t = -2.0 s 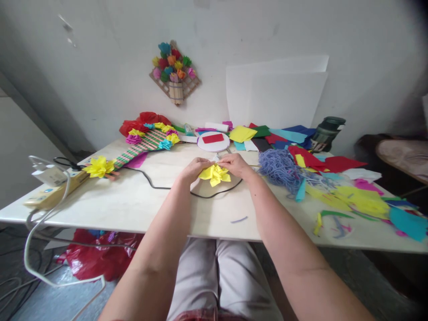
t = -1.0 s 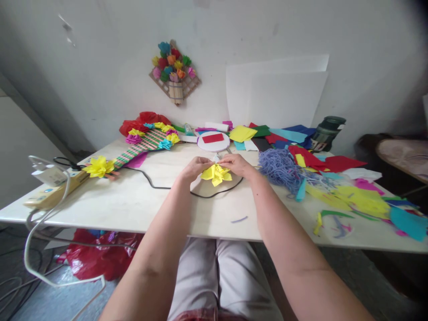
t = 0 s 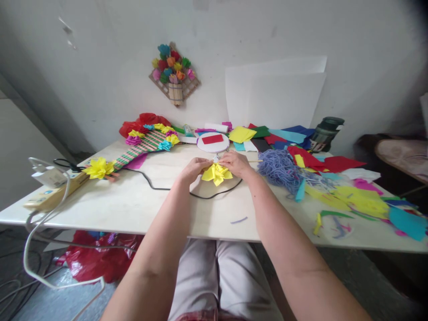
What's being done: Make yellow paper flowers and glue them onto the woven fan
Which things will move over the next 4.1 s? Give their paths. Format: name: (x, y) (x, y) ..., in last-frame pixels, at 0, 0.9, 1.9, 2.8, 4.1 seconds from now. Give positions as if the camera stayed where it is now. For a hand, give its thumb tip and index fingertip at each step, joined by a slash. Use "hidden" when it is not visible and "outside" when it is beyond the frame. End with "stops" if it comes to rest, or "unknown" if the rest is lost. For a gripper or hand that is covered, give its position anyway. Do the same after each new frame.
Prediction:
left hand: (216, 163)/(214, 168) (218, 170)/(217, 166) (215, 166)/(214, 157) stops

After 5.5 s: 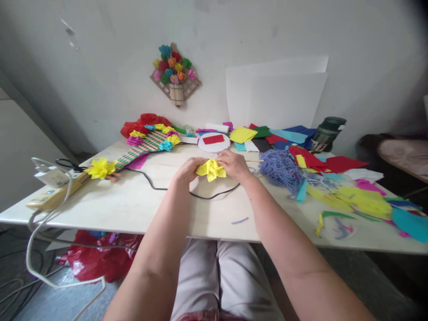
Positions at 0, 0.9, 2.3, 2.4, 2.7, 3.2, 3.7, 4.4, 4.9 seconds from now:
left hand: (208, 162)/(209, 162) (214, 167)/(212, 160) (215, 168)/(215, 161) (215, 168)/(216, 161) (215, 167)/(214, 161) (216, 168)/(214, 163) (215, 167)/(213, 163) (215, 165)/(214, 162) (216, 164)/(214, 161)

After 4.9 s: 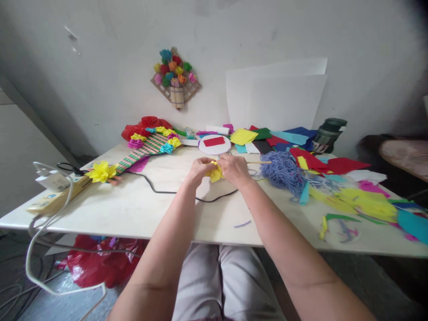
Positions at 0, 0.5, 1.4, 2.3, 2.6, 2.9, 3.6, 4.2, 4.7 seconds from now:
yellow paper flower: (215, 171) (212, 170) (216, 166) (216, 164) (217, 166) (216, 166) (215, 168) (213, 166) (212, 163)
left hand: (217, 166)/(215, 164) (210, 159)/(212, 160) (215, 159)/(216, 162) (214, 158)/(215, 161) (219, 162)/(217, 159) (219, 165)/(216, 159) (216, 164)/(214, 159) (215, 163)/(212, 158) (211, 161)/(208, 157)

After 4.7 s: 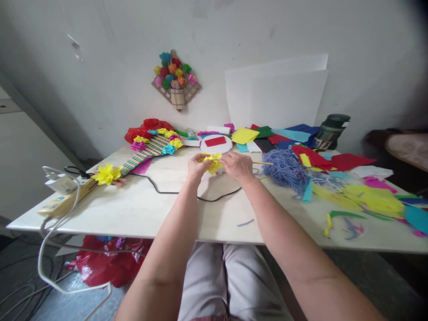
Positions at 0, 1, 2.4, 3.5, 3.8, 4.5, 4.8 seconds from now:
yellow paper flower: (213, 163) (212, 161) (212, 160) (206, 155) stops
thin wooden stick: (247, 162) (253, 168) (257, 172) (248, 165) (237, 163) stops
left hand: (213, 161)/(210, 157) (209, 159)/(207, 155) (212, 158)/(206, 153) (205, 155)/(199, 152) stops
right hand: (221, 161)/(222, 161) (246, 161)/(242, 163) (235, 159)/(230, 154) (238, 153)/(236, 153) (226, 157)/(225, 158) stops

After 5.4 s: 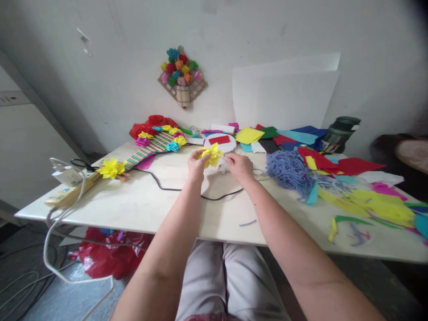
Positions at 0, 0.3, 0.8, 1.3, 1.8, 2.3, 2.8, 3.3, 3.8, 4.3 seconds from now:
yellow paper flower: (212, 155) (212, 155) (213, 155) (213, 154) (214, 156) (211, 154) (210, 154) (219, 155) (218, 159) (219, 165)
left hand: (212, 154)/(206, 151) (211, 153)/(205, 151) (211, 153)/(205, 152) (212, 153)/(205, 151) (212, 154)/(207, 152) (211, 154)/(205, 151) (207, 152)/(202, 151) (216, 154)/(208, 154) (208, 152)/(205, 151) (213, 152)/(215, 158)

